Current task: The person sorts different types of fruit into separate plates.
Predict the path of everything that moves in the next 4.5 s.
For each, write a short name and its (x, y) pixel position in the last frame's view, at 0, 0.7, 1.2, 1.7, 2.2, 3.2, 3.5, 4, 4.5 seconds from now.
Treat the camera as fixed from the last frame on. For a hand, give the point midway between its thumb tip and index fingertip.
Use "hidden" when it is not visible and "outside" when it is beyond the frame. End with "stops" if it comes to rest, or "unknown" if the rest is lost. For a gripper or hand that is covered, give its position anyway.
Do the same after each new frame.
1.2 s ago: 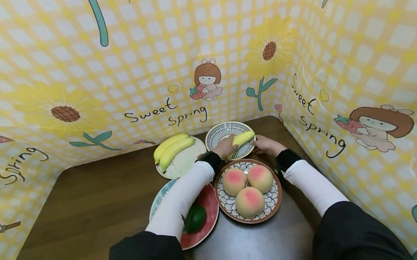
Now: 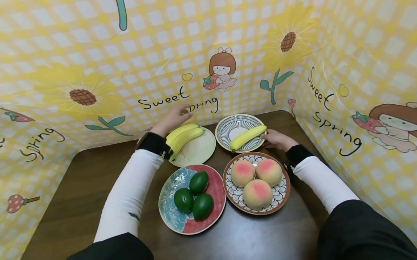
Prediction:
yellow banana: (183, 139) (184, 139) (189, 137) (196, 127) (228, 120) (240, 132) stops
left hand: (187, 110) (178, 134) (182, 139) (191, 128) (221, 121) (233, 131) (233, 131) (228, 127) (190, 109)

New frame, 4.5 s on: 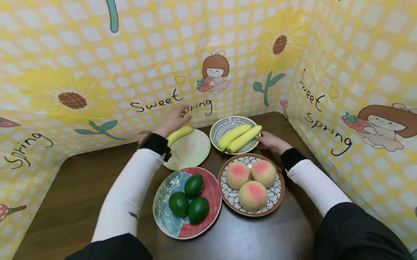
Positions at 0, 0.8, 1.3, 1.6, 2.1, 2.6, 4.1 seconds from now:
yellow banana: (177, 134) (172, 136) (174, 135) (175, 135) (186, 121) (208, 115) (229, 127)
left hand: (184, 112) (165, 138) (166, 140) (166, 138) (178, 126) (199, 122) (219, 129)

